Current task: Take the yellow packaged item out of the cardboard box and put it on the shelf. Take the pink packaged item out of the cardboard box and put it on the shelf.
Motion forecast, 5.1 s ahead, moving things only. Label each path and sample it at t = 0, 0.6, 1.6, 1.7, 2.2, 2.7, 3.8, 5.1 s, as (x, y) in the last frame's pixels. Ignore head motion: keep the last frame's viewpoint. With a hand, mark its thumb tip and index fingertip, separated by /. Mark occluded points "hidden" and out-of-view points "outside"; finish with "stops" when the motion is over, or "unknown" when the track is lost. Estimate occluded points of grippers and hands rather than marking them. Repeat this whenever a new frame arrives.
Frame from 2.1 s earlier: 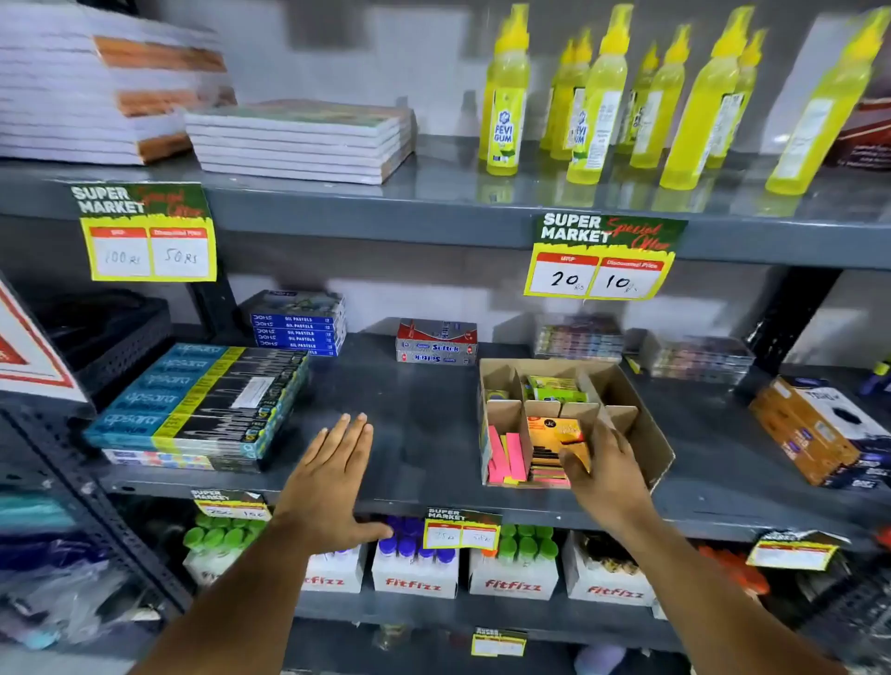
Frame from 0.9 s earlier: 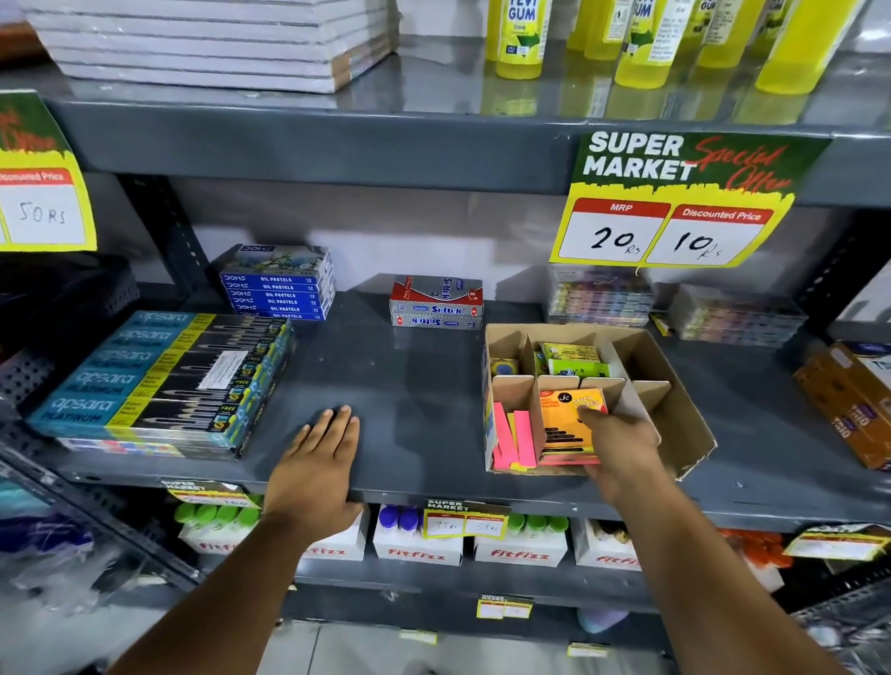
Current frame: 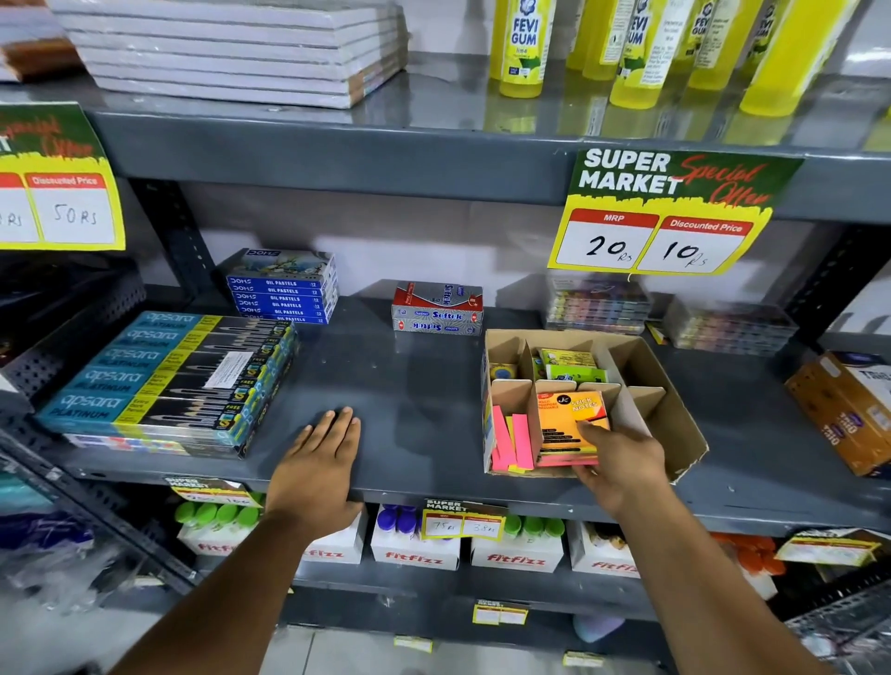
orange sticky note pack: (572, 422) (513, 383) (446, 447) (446, 449) (434, 444) (443, 449) (374, 451) (374, 451)
yellow sticky note pack: hidden hidden hidden hidden hidden hidden (438, 456) (375, 388)
left hand: (362, 498)/(352, 417) (362, 500)/(352, 421) (365, 486)/(352, 412) (363, 487)/(349, 411) (350, 491)/(343, 405) (349, 497)/(337, 411) (344, 485)/(336, 406) (346, 481)/(335, 406)
right hand: (579, 424)/(588, 417) (515, 398)/(530, 389) (460, 454)/(487, 455) (466, 459)/(502, 452) (423, 461)/(420, 382) (442, 477)/(429, 387) (407, 483)/(398, 379) (396, 434)/(389, 359)

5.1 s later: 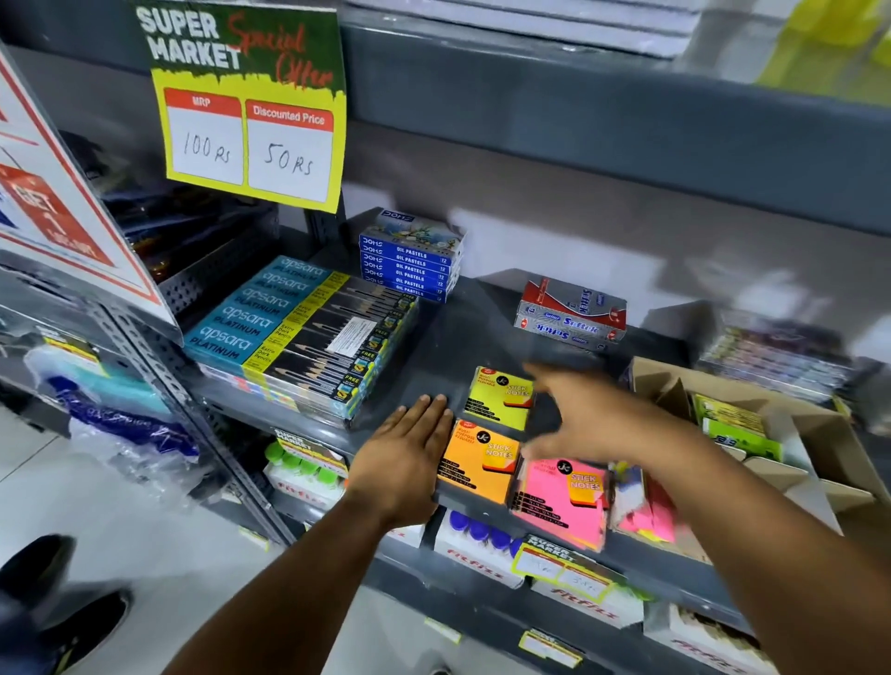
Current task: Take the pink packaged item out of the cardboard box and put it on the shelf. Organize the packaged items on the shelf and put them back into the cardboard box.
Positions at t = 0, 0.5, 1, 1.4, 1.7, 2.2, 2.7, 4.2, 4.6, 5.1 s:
pink sticky note pack: (562, 500) (564, 456) (561, 412) (559, 417) (572, 413) (572, 413) (572, 413) (572, 413) hidden hidden
orange sticky note pack: hidden (567, 505) (567, 505) (567, 505) (560, 497) (478, 458) stops
yellow sticky note pack: hidden hidden hidden hidden hidden (560, 515) (557, 501) (499, 402) stops
pink sticky note pack: hidden hidden hidden hidden hidden hidden hidden (545, 495) (556, 447) (564, 416)
right hand: (518, 457)/(520, 366) (570, 489)/(563, 391) (586, 440)/(571, 388) (554, 453)/(551, 387) (551, 528)/(545, 417) (476, 472)/(481, 373) (517, 515)/(524, 400) (553, 554)/(550, 471) (564, 494)/(550, 412) (574, 450)/(565, 386)

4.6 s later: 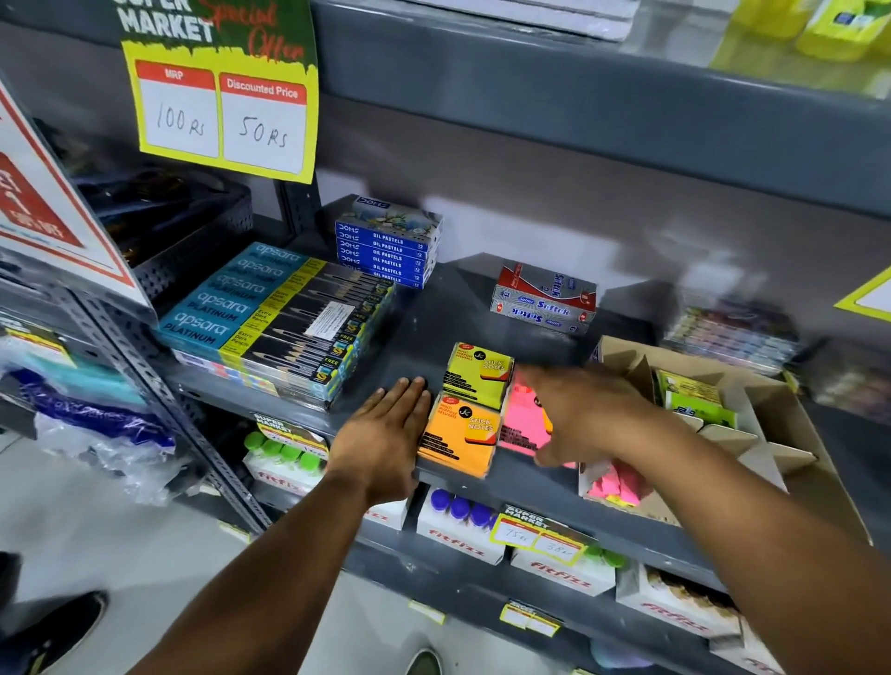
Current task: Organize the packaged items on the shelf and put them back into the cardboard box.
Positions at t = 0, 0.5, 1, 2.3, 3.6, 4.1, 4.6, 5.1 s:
orange sticky note pack: (459, 433) (459, 433) (459, 433) (459, 433) (431, 458) hidden hidden hidden
pink sticky note pack: (529, 420) (537, 394) (533, 393) (470, 366) (444, 425) (664, 402) (686, 469) (676, 476)
left hand: (418, 459)/(427, 382) (422, 457)/(428, 382) (419, 459)/(427, 384) (419, 457)/(425, 389) (408, 469)/(420, 392) (413, 479)/(423, 394) (412, 477)/(423, 390) (418, 474)/(425, 386)
right hand: (536, 464)/(523, 388) (546, 425)/(537, 365) (539, 436)/(531, 360) (489, 405)/(478, 361) (449, 476)/(454, 408) (668, 477)/(671, 400) (689, 527)/(683, 423) (669, 526)/(663, 418)

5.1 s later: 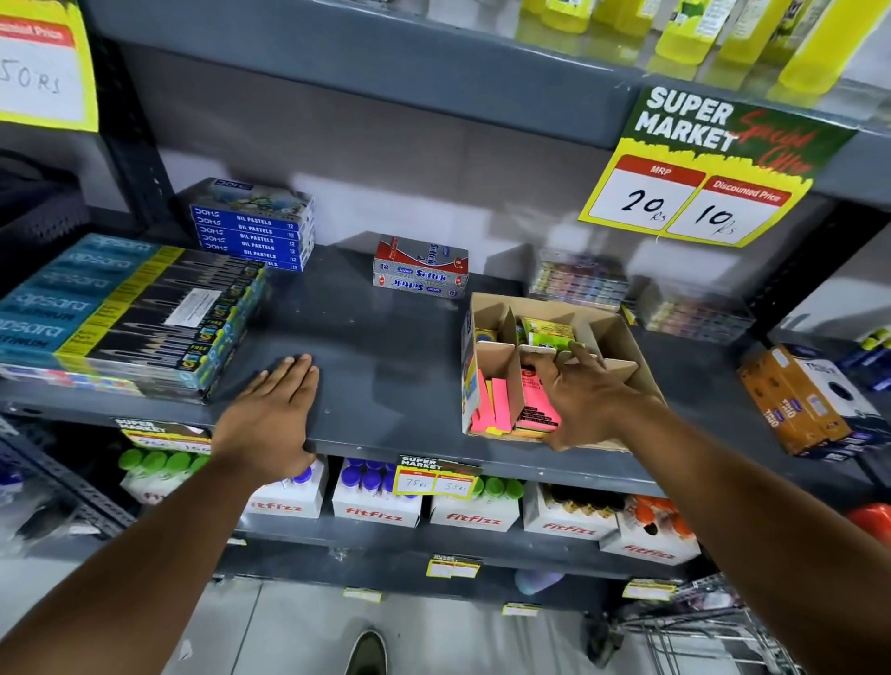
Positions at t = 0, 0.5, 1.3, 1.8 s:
right hand: (539, 443)/(526, 355) (534, 396)/(568, 337) (526, 437)/(560, 388) (531, 431)/(583, 376)

